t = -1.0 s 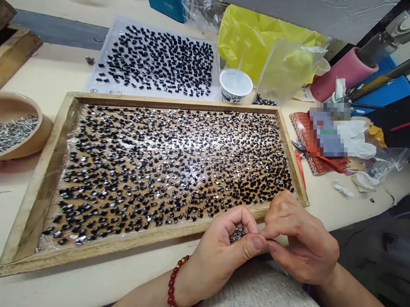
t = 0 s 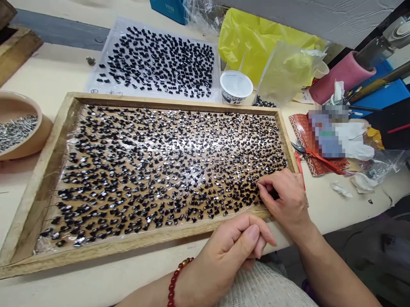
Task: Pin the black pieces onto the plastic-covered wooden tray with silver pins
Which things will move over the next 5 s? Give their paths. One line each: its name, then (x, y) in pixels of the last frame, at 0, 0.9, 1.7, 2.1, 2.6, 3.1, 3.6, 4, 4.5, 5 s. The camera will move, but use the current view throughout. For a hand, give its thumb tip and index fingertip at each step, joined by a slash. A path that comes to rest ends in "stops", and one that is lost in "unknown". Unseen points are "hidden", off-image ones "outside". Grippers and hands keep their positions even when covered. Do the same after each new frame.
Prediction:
bunch of silver pins: (239, 243) (243, 247) (240, 249) (239, 245) (239, 238) (238, 233) (241, 232) (242, 232) stops
silver pin: hidden (270, 260) (266, 177) (261, 179) (261, 179) hidden hidden hidden hidden hidden
silver pin: hidden hidden hidden hidden hidden (263, 238) (276, 191) (267, 179) (265, 180) (261, 179)
left hand: (266, 224)/(273, 247) (296, 273)/(258, 265) (285, 269)/(256, 271) (274, 255)/(257, 272) (255, 221)/(251, 253) (271, 237)/(255, 244) (264, 223)/(266, 239) (267, 225)/(269, 245) stops
right hand: (262, 182)/(260, 187) (272, 262)/(269, 260) (270, 181)/(268, 182) (264, 181)/(264, 184) (265, 180)/(263, 183) (268, 236)/(266, 231) (277, 197)/(277, 202) (271, 181)/(268, 185) (269, 181)/(267, 185) (266, 181)/(264, 182)

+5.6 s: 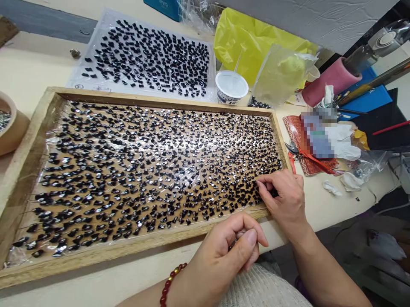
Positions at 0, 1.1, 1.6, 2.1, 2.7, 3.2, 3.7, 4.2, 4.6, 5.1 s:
bunch of silver pins: (240, 234) hidden (226, 258) (224, 254) (223, 255) (221, 255) (225, 250) (227, 244) (231, 246) (231, 241)
silver pin: hidden hidden hidden (256, 260) (270, 174) (267, 177) hidden hidden hidden hidden
silver pin: hidden hidden hidden hidden hidden hidden hidden (253, 250) (257, 246) (273, 175)
left hand: (262, 228)/(265, 249) (247, 218)/(259, 222) (264, 268)/(250, 272) (263, 258)/(250, 263) (238, 224)/(244, 237) (246, 260)/(236, 270) (238, 226)/(235, 252) (257, 245)/(245, 252) (262, 247)/(252, 252) (243, 226)/(245, 249)
right hand: (260, 181)/(258, 184) (248, 242)/(244, 244) (262, 276)/(246, 266) (259, 262)/(258, 264) (274, 175)/(272, 178) (270, 177)/(270, 181) (271, 192)/(270, 192) (258, 250)/(257, 249) (262, 244)/(264, 251) (276, 175)/(275, 179)

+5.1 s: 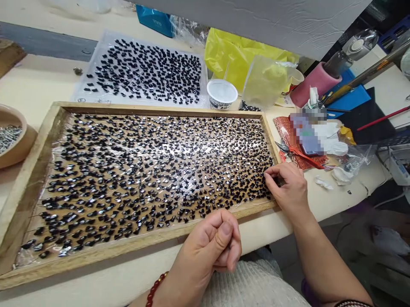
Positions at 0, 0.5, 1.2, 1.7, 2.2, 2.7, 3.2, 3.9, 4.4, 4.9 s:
bunch of silver pins: (224, 232) (224, 228) (224, 233) (223, 237) hidden hidden hidden hidden hidden (218, 252)
silver pin: hidden hidden hidden (246, 239) (263, 170) (260, 169) (259, 170) hidden hidden hidden
left hand: (234, 218)/(238, 240) (240, 224)/(244, 227) (233, 213)/(234, 241) (251, 237)/(239, 248) (235, 217)/(240, 224) (238, 223)/(246, 243) (238, 225)/(245, 248) (245, 243)/(254, 278) (241, 254)/(269, 266) (241, 249)/(242, 223)
right hand: (268, 172)/(267, 176) (265, 170)/(264, 172) (267, 179)/(266, 180) (250, 239)/(248, 240) (267, 170)/(265, 174) (263, 170)/(262, 172) (262, 170)/(262, 174) (252, 219)/(240, 218) (232, 256)/(240, 257) (234, 255)/(236, 256)

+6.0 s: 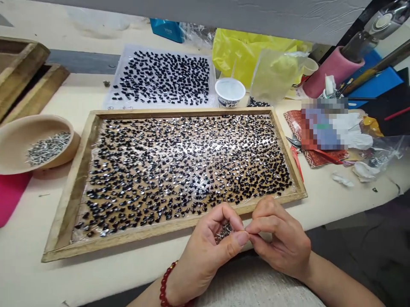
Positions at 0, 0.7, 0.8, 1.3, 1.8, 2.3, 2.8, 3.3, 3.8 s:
bunch of silver pins: (223, 232) hidden hidden hidden hidden hidden (195, 230) (191, 234) (190, 235)
silver pin: (246, 231) (282, 170) (285, 163) (280, 162) (280, 164) hidden hidden hidden hidden
left hand: (248, 231)/(238, 236) (230, 203)/(238, 207) (224, 202)/(231, 212) (216, 205)/(225, 210) (205, 203)/(216, 231) (210, 216)/(212, 234) (208, 226)/(212, 244) (205, 227)/(210, 248) (204, 230)/(208, 250)
right hand: (251, 231)/(248, 234) (282, 174)/(283, 174) (286, 167)/(286, 168) (282, 164)/(282, 167) (282, 165)/(281, 167) (268, 176)/(266, 175) (247, 170)/(245, 172) (239, 171)/(241, 173) (241, 171)/(241, 173)

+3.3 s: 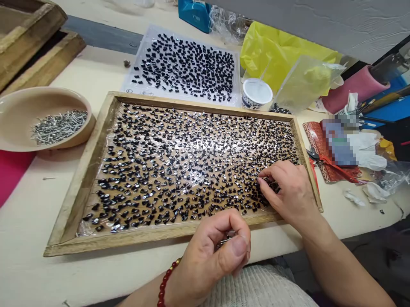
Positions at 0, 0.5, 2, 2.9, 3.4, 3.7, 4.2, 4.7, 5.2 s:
bunch of silver pins: (224, 241) (223, 242) (228, 238) (249, 233) hidden hidden hidden hidden hidden
silver pin: hidden hidden hidden (302, 193) (296, 175) (295, 174) hidden hidden hidden
left hand: (246, 237)/(242, 258) (245, 241)/(241, 261) (260, 245)/(247, 249) (253, 218)/(261, 229) (264, 213)/(267, 232) (269, 218)/(274, 233) (279, 223)/(274, 249) (280, 227)/(284, 241) (284, 228)/(274, 243)
right hand: (260, 177)/(261, 179) (262, 176)/(261, 178) (263, 222)/(260, 219) (302, 196)/(304, 198) (299, 176)/(298, 179) (298, 176)/(296, 178) (303, 194)/(303, 193) (295, 246)/(291, 237) (286, 253)/(287, 247)

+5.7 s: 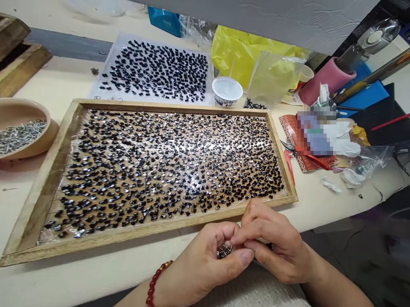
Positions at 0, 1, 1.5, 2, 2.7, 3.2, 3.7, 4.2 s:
bunch of silver pins: (224, 251) hidden hidden hidden (199, 245) (181, 246) (163, 248) (144, 249)
silver pin: (233, 245) (262, 178) (261, 178) hidden hidden hidden hidden hidden
silver pin: hidden hidden hidden hidden (227, 239) (233, 198) (237, 199) (245, 198)
left hand: (258, 252)/(244, 259) (234, 217)/(243, 223) (228, 215)/(223, 260) (246, 235)/(237, 270) (223, 234)/(225, 258) (164, 225)/(141, 224) (61, 244)/(21, 269) (157, 245)/(168, 247)
right hand: (249, 246)/(238, 251) (264, 177)/(264, 180) (264, 178)/(264, 181) (263, 199)/(262, 196) (235, 232)/(235, 237) (236, 197)/(235, 202) (239, 201)/(239, 203) (248, 199)/(247, 201)

